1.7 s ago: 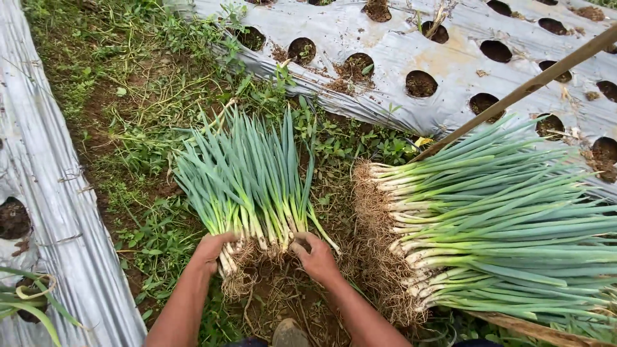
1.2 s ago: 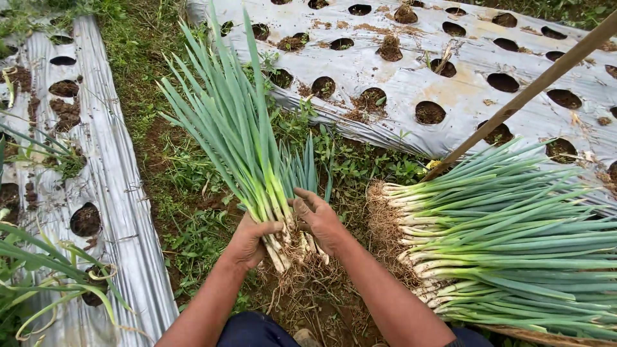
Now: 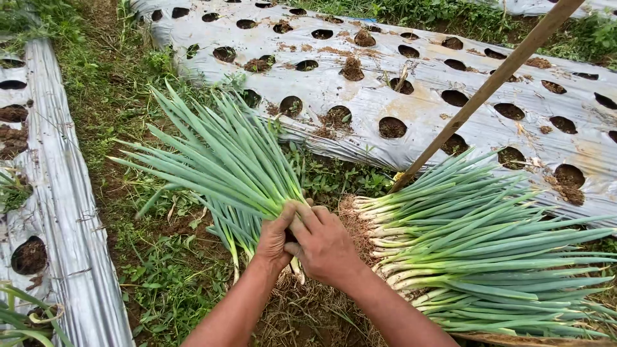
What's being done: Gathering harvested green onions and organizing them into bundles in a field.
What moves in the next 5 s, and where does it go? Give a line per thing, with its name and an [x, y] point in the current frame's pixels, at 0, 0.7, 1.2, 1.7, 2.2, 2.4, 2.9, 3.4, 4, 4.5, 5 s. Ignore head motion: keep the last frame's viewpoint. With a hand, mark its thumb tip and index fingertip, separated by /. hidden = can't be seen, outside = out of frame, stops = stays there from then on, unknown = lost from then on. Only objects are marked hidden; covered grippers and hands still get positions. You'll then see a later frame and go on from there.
bunch of green onions: [246, 173] [237, 174] [268, 171] [266, 175] [249, 168] [233, 170] [227, 167] [217, 167] [198, 190] [207, 179] [207, 178]
left hand: [293, 208]/[293, 198] [285, 208]/[289, 188] [297, 221]/[289, 200] [305, 220]/[291, 202] [291, 203]/[275, 188] [283, 206]/[288, 193] [275, 204]/[292, 195] [283, 201]/[289, 192] [271, 205]/[259, 185] [275, 206]/[273, 186] [296, 220]/[279, 188]
right hand: [281, 245]/[288, 214] [322, 211]/[310, 204] [321, 210]/[312, 201] [320, 220]/[315, 204] [304, 224]/[303, 199] [284, 238]/[277, 207] [284, 239]/[302, 189] [292, 238]/[283, 199] [364, 197]/[324, 172] [380, 198]/[339, 171] [379, 199]/[340, 173]

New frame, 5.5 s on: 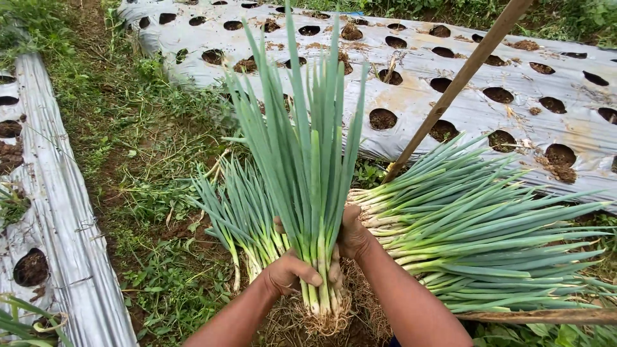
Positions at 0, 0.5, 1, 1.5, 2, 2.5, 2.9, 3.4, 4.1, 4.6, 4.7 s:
bunch of green onions: [308, 188] [384, 221] [457, 197] [465, 197] [461, 201] [449, 197] [449, 197] [449, 197] [449, 197] hidden hidden
left hand: [322, 282]/[340, 260] [333, 295]/[351, 289] [395, 233]/[401, 208] [414, 238]/[413, 222] [417, 225]/[414, 197] [438, 249]/[409, 201] [404, 195]/[395, 183] [360, 224]/[354, 229] [361, 203]/[359, 213] [256, 230]/[239, 235] [240, 245]/[227, 252]
right hand: [346, 199]/[308, 185] [438, 168]/[416, 158] [565, 198]/[538, 186] [532, 183]/[602, 189] [390, 188]/[387, 170] [431, 187]/[442, 179] [427, 191]/[438, 181] [431, 199]/[434, 185] [420, 192]/[426, 182] [322, 211]/[331, 210] [308, 236]/[312, 232]

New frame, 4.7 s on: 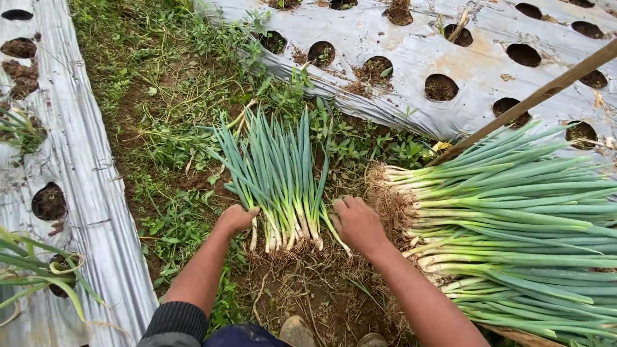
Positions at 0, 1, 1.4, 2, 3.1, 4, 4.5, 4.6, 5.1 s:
bunch of green onions: [262, 183] [261, 187] [259, 193] [250, 195] [261, 212] [260, 217] [229, 225] [228, 233] [229, 230]
small bunch of green onions: [299, 183] [291, 180] [286, 186] [278, 187] [303, 202] [315, 200] stops
left hand: [258, 211]/[244, 215] [277, 207]/[254, 220] [268, 216]/[251, 221] [253, 230]/[255, 231] [269, 235]/[263, 240] [280, 253]/[261, 250] [248, 266]/[246, 252] [249, 268]/[241, 264] [243, 266]/[266, 259]
right hand: [333, 216]/[339, 212] [292, 219]/[310, 221] [274, 217]/[301, 219] [263, 221]/[297, 212] [298, 238]/[325, 222] [291, 239]/[306, 238] [257, 264]/[277, 245] [256, 265]/[276, 251] [248, 278]/[263, 252]

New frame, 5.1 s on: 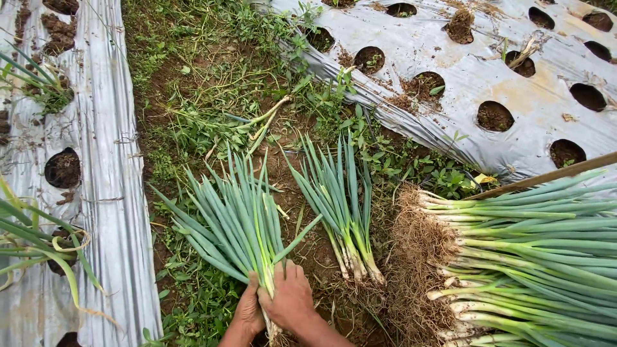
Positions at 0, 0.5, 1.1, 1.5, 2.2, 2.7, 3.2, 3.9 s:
bunch of green onions: [246, 231] [247, 212] [388, 120] [415, 154] [388, 140] [293, 109] [283, 109] [273, 114]
left hand: [254, 273]/[278, 269] [280, 259]/[291, 243] [383, 199]/[366, 167] [372, 169]/[360, 163] [417, 235]/[352, 153] [295, 170]/[307, 139] [295, 174]/[308, 142] [263, 169]/[310, 132]
right hand: [258, 287]/[277, 261] [268, 276]/[282, 224] [359, 224]/[385, 180] [385, 217]/[386, 184] [362, 219]/[392, 179] [362, 223]/[372, 153] [353, 203]/[350, 190] [430, 173]/[424, 164]

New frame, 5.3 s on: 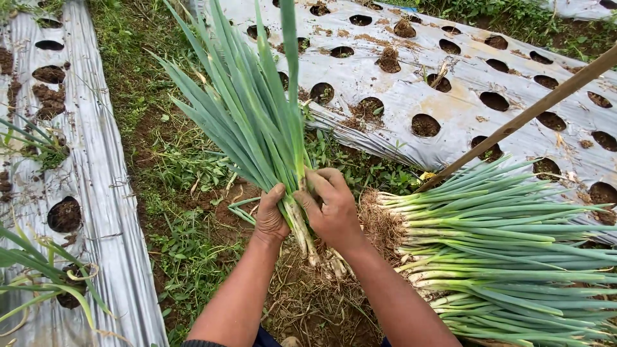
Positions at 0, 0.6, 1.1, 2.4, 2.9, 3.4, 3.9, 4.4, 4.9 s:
bunch of green onions: [265, 145] [250, 142] [260, 142] [179, 158] [148, 155] [147, 145] [232, 135] [323, 157] [443, 197]
left hand: [288, 183]/[287, 162] [280, 191]/[305, 166] [300, 198]/[286, 169] [213, 193]/[225, 157] [230, 193]/[236, 159] [244, 196]/[248, 160] [280, 192]/[288, 164] [351, 222]/[333, 194] [422, 271]/[415, 240]
right hand: [293, 194]/[304, 168] [328, 173]/[342, 153] [310, 192]/[310, 168] [368, 197]/[338, 157] [383, 211]/[359, 168] [392, 212]/[377, 172] [301, 226]/[295, 194] [331, 226]/[337, 203] [416, 246]/[433, 216]

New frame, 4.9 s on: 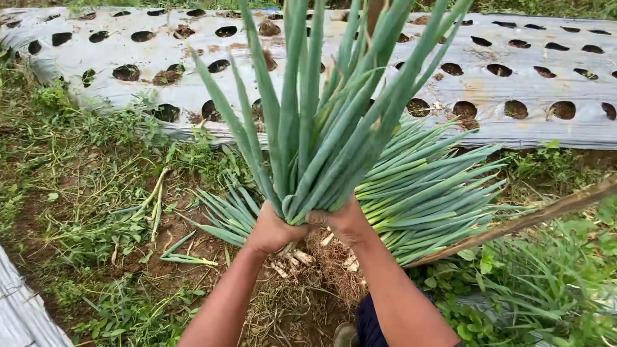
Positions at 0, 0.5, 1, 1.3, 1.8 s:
bunch of green onions: [308, 159] [441, 160] [416, 179] stops
left hand: [321, 227]/[310, 204] [391, 223]/[391, 181] [386, 217]/[377, 176] [386, 218]/[376, 169] [400, 221]/[393, 174]
right hand: [305, 208]/[312, 178] [395, 191]/[407, 173] [398, 194]/[418, 213] [395, 189]/[423, 209] [399, 182]/[453, 167]

